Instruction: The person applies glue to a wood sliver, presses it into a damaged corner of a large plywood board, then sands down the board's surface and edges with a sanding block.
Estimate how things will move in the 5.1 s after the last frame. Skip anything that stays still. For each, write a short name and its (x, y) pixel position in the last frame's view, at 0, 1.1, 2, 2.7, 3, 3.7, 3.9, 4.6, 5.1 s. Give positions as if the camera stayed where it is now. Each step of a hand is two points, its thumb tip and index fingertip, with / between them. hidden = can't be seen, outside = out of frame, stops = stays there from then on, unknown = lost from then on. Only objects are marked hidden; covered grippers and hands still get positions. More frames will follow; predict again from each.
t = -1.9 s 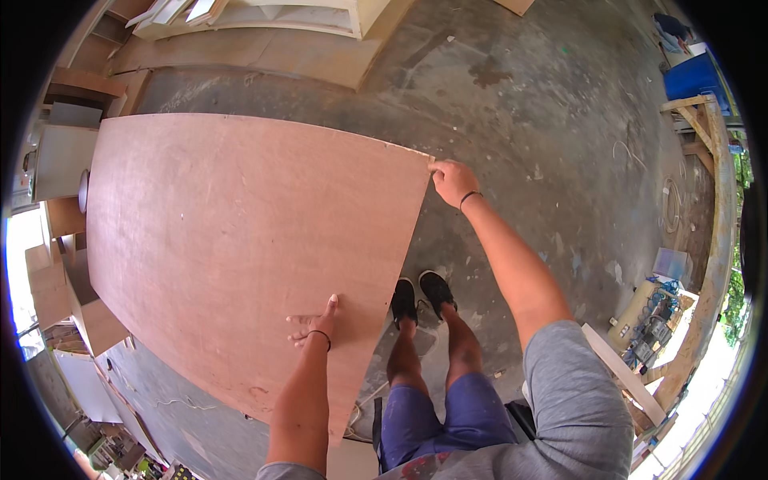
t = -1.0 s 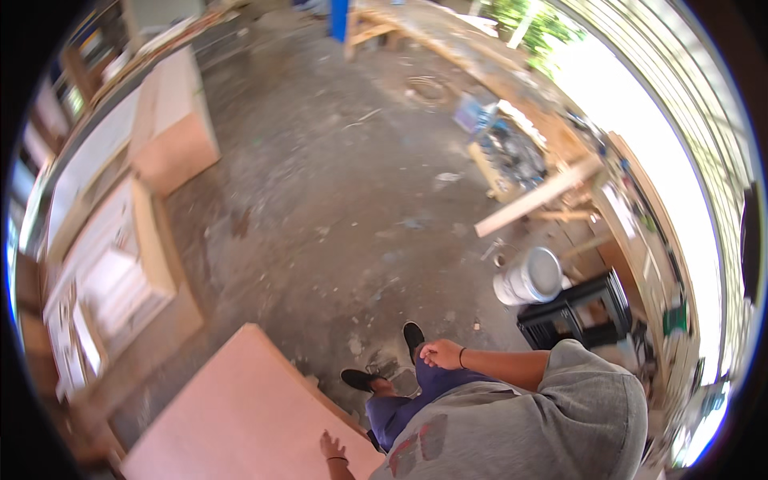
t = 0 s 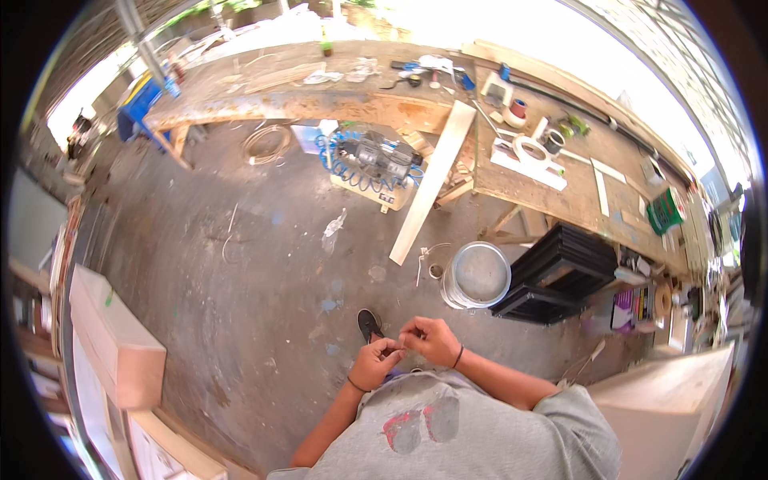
small wood sliver: (397, 344) (406, 245) (398, 245) (318, 270) (363, 327) (484, 462) (505, 470) outside outside
left hand: (400, 352)/(400, 350) (400, 248)/(397, 248) (397, 249)/(393, 248) (330, 304)/(337, 316) (375, 328)/(367, 336) (486, 456)/(480, 456) (504, 466)/(500, 466) outside outside
right hand: (403, 335)/(404, 332) (412, 247)/(406, 249) (403, 245)/(402, 246) (316, 261)/(318, 260) (357, 321)/(356, 320) (482, 465)/(478, 463) (502, 475)/(498, 475) outside outside

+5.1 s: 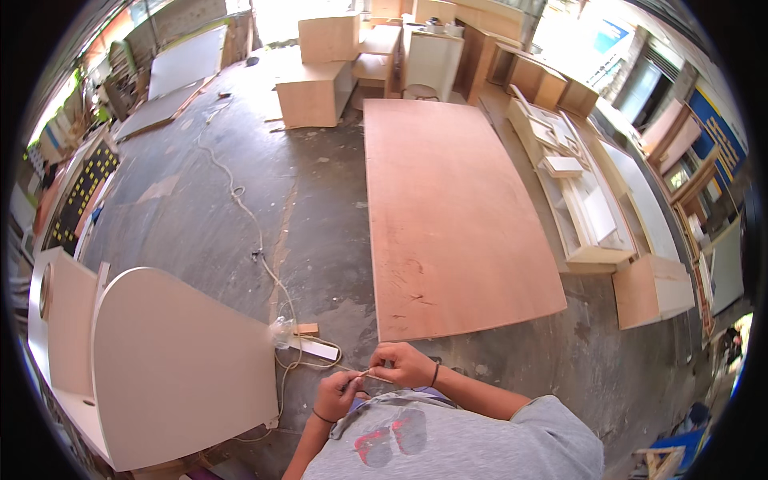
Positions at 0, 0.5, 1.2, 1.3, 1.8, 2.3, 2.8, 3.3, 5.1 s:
small wood sliver: (370, 376) (285, 343) (239, 285) hidden hidden hidden hidden hidden hidden
left hand: (361, 381)/(364, 376) (285, 352)/(285, 348) (265, 274)/(266, 281) (256, 288)/(257, 295) (263, 184)/(263, 186) (284, 158)/(282, 160) (297, 126)/(297, 126) (310, 94)/(306, 94) (322, 48)/(314, 47)
right hand: (373, 373)/(376, 369) (290, 343)/(291, 341) (312, 170)/(312, 173) (319, 155)/(319, 159) (323, 107)/(323, 109) (359, 79)/(357, 80) (366, 56)/(366, 57) (407, 40)/(407, 40) (321, 45)/(317, 44)

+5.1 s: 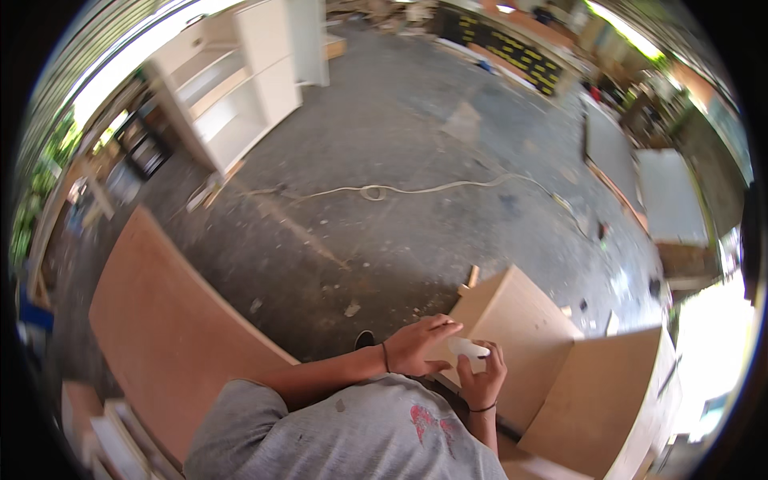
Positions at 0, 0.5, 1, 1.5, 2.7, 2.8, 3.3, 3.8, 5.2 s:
small white glue bottle: (466, 348) (365, 248) (335, 175) (239, 149) (141, 134) (138, 139) (118, 141) (102, 141) (52, 241)
small white bottle cap: (484, 352) (371, 234) (338, 159) (237, 137) (136, 123) (130, 123) (119, 118) hidden hidden
left hand: (449, 350)/(460, 324) (374, 255)/(359, 249) (347, 179)/(334, 176) (251, 147)/(247, 141) (148, 132)/(144, 134) (141, 135)/(137, 138) (120, 136)/(117, 140) (104, 136)/(101, 140) (61, 244)/(62, 246)
right hand: (471, 354)/(483, 342) (354, 246)/(378, 246) (323, 169)/(343, 169) (230, 147)/(240, 144) (133, 128)/(137, 126) (127, 129)/(131, 127) (119, 116)/(118, 119) (111, 125)/(111, 128) (52, 237)/(53, 243)

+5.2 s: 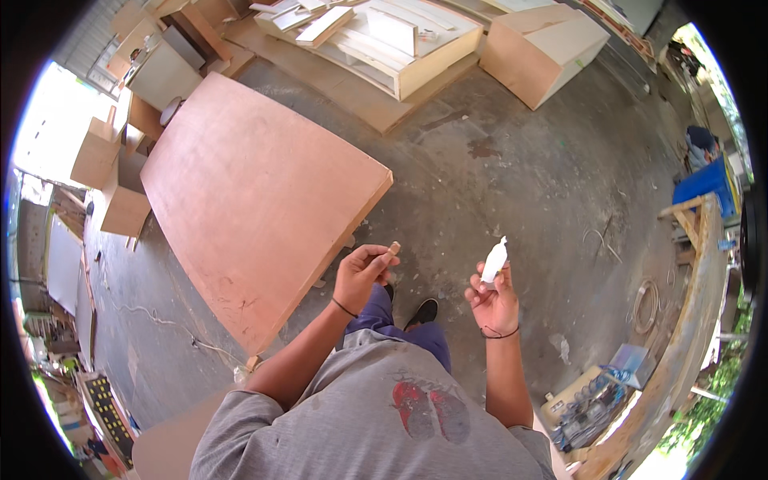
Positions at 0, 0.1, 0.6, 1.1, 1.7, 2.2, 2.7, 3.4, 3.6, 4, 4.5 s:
small wood sliver: (394, 250) (386, 238) (369, 194) (393, 189) (401, 198) (350, 184) (345, 185) (374, 186) (375, 186) (374, 188) (384, 187)
small white glue bottle: (494, 262) (501, 237) (465, 173) (444, 192) (439, 191) (416, 177) stops
left hand: (387, 254)/(391, 254) (379, 242)/(382, 243) (365, 199)/(365, 200) (387, 197)/(391, 190) (395, 203)/(397, 200) (347, 188)/(347, 185) (343, 190)/(342, 188) (371, 192)/(369, 190) (371, 194)/(371, 191) (371, 194)/(369, 191) (382, 194)/(379, 191)
right hand: (503, 275)/(498, 258) (508, 250)/(503, 237) (463, 183)/(463, 172) (440, 198)/(441, 191) (438, 198)/(437, 188) (420, 181)/(417, 176) (412, 175)/(411, 171) (418, 182)/(412, 175) stops

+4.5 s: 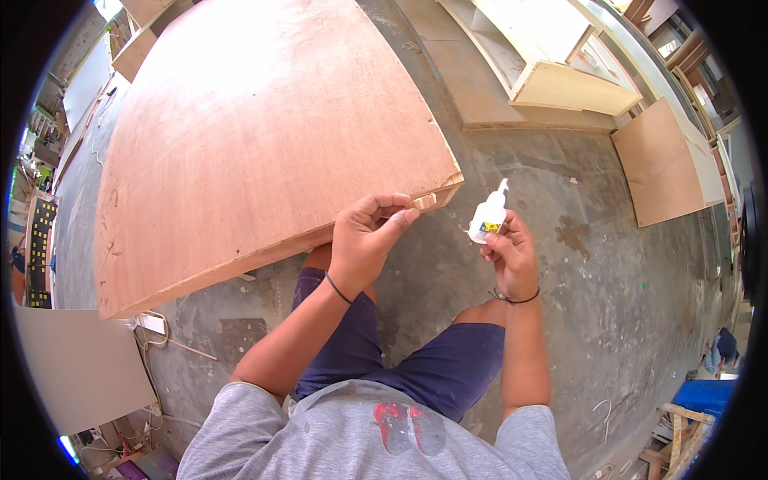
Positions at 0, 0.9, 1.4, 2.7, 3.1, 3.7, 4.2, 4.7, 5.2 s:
small wood sliver: (424, 203) (370, 167) (371, 168) (373, 171) stops
small white glue bottle: (488, 217) (481, 205) (483, 207) (484, 202) (478, 208) (469, 212) (463, 214) (461, 218) (471, 217)
left hand: (410, 214)/(408, 203) (358, 179)/(355, 170) (359, 179)/(356, 171) stops
right hand: (491, 233)/(488, 213) (484, 218)/(490, 203) (485, 220)/(492, 206) (486, 215)/(493, 205) (478, 213)/(482, 212) (469, 218)/(472, 216) (463, 222)/(469, 219) (461, 228)/(466, 224) (474, 226)/(481, 221)

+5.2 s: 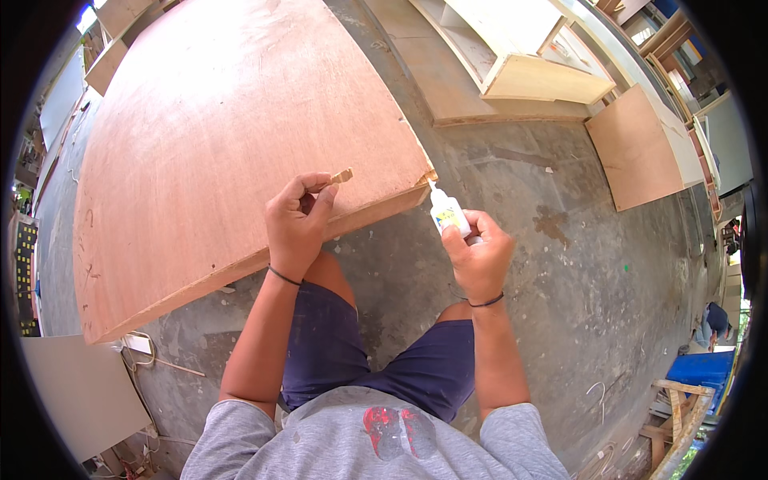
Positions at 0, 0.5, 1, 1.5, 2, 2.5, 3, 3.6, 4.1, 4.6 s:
small wood sliver: (341, 178) (338, 178) (331, 171) (317, 166) (388, 186) (451, 185) (458, 182) (454, 188) (465, 178) (438, 190)
small white glue bottle: (448, 214) (525, 233) (469, 291) (458, 300) (463, 292) (463, 292) (463, 292) (463, 292) (463, 292) hidden
left hand: (329, 188)/(325, 180) (329, 188)/(325, 180) (314, 183)/(314, 176) (301, 176)/(302, 167) (366, 193)/(369, 182) (434, 192)/(440, 174) (396, 150)/(406, 132) (388, 166)/(395, 148) stops
right hand: (451, 222)/(458, 217) (516, 245)/(519, 237) (461, 293)/(469, 288) (448, 305)/(458, 297) (509, 294)/(518, 289) (467, 188)/(468, 181) (468, 192)/(467, 185) (462, 188)/(461, 185) (464, 189)/(466, 185) (440, 201)/(446, 195)

